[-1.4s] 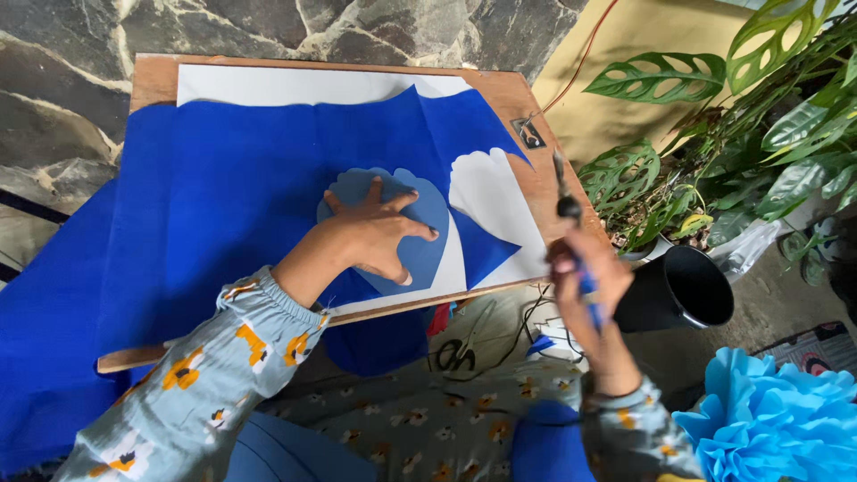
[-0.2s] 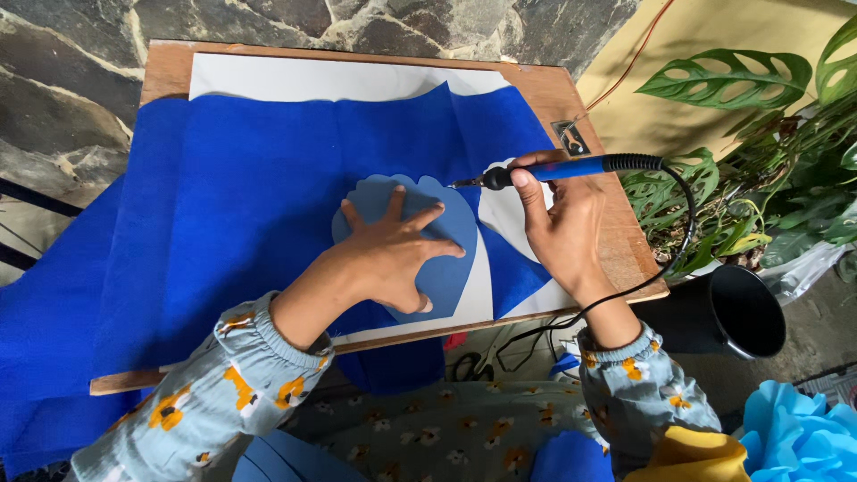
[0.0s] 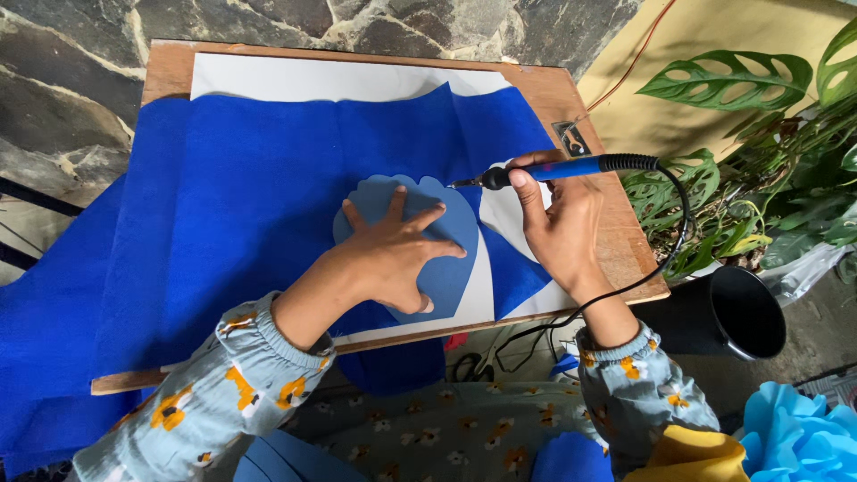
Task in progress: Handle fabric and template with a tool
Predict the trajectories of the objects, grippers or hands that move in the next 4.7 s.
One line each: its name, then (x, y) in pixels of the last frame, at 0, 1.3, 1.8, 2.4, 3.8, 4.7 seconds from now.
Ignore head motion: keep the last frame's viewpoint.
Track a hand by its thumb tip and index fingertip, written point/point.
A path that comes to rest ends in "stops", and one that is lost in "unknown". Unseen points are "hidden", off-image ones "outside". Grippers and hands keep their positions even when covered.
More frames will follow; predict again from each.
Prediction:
blue soldering iron: (546, 170) (554, 174) (557, 184) (563, 195) (566, 221) (564, 234)
right hand: (513, 167)/(513, 164) (522, 172)/(522, 171) (523, 180)/(525, 175) (527, 190)/(531, 187) (529, 220)/(537, 215) (527, 232)/(534, 227)

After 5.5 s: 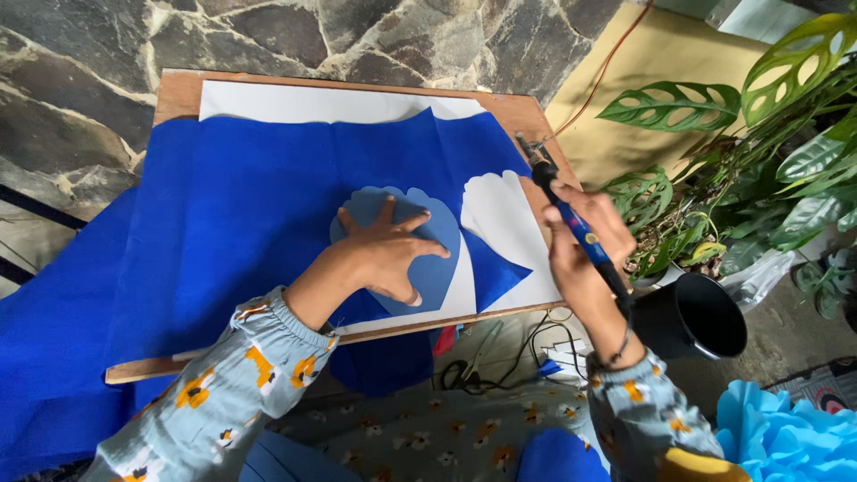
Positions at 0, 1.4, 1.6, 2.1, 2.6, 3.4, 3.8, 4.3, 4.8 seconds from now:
blue soldering iron: (573, 221) (560, 159) (532, 179) (517, 185) (514, 184) (500, 178) (494, 173) (485, 166) (478, 162)
right hand: (542, 204)/(547, 193) (542, 158)/(531, 137) (498, 175)/(505, 172) (488, 182)/(493, 183) (485, 181)/(491, 184) (469, 178)/(479, 182) (463, 173)/(475, 174) (455, 164)/(464, 164) (445, 161)/(455, 161)

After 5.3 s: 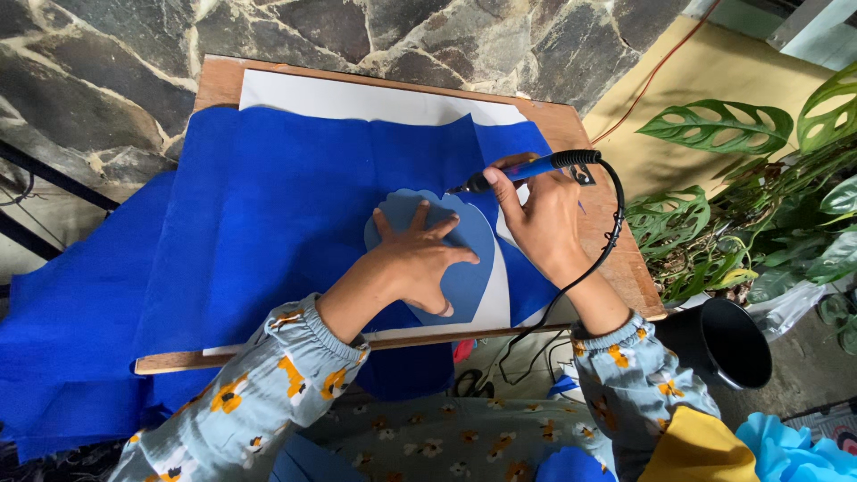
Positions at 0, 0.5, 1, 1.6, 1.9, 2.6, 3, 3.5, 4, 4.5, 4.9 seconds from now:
blue soldering iron: (522, 171) (520, 174) (518, 172) (507, 165) (502, 162) (492, 163) (487, 162) (478, 157) (471, 157) (466, 160) (462, 162)
left hand: (444, 311)/(473, 264) (442, 311)/(473, 264) (443, 312)/(471, 266) (447, 314)/(466, 252) (448, 312)/(456, 240) (449, 312)/(456, 244) (450, 311)/(456, 244) (451, 313)/(452, 243) (453, 310)/(452, 245) (451, 308)/(445, 243) (452, 309)/(444, 245)
right hand: (492, 174)/(501, 173) (489, 177)/(496, 177) (485, 174)/(492, 173) (475, 167)/(483, 166) (469, 164)/(477, 166) (459, 164)/(467, 167) (455, 163)/(465, 167) (444, 159)/(453, 163) (438, 158)/(447, 158) (430, 162)/(442, 164) (428, 162)/(437, 166)

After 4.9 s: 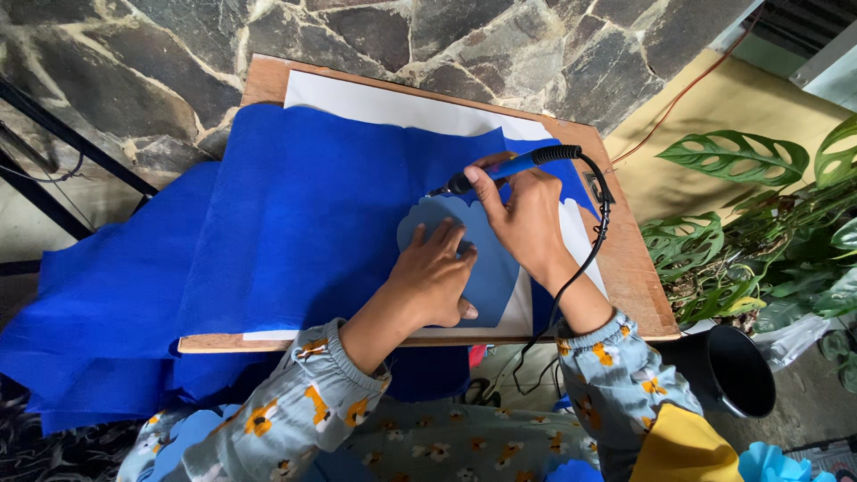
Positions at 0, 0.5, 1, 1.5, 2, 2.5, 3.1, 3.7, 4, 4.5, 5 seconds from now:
blue soldering iron: (502, 170) (498, 170) (499, 175) (493, 173) (490, 177) (489, 181) (485, 181) (484, 188) (485, 192) (486, 198) (487, 203)
left hand: (476, 312)/(471, 250) (478, 311)/(470, 250) (478, 312)/(468, 253) (479, 312)/(470, 258) (477, 310)/(467, 261) (478, 311)/(466, 268) (478, 307)/(467, 266) (473, 312)/(467, 277) stops
right hand: (469, 168)/(476, 173) (466, 172)/(473, 175) (466, 176)/(473, 178) (461, 175)/(468, 177) (455, 182)/(464, 185) (457, 183)/(463, 186) (451, 187)/(460, 187) (449, 191)/(454, 194) (451, 197)/(453, 199) (449, 206)/(452, 207) (451, 212)/(455, 210)

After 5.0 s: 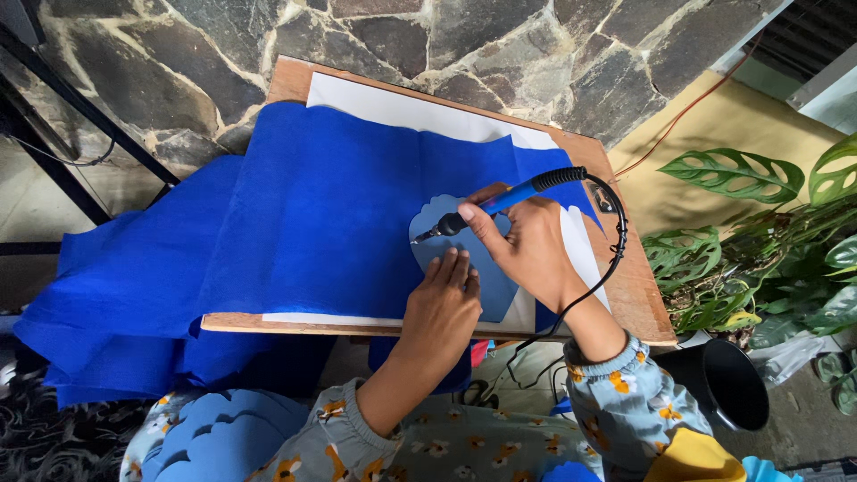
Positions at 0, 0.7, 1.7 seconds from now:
blue soldering iron: (498, 202) (499, 204) (774, 309)
left hand: (476, 309)/(473, 275) (474, 311)/(472, 276) (441, 275)/(471, 274)
right hand: (464, 209)/(467, 209) (470, 204)/(468, 206) (756, 292)/(738, 285)

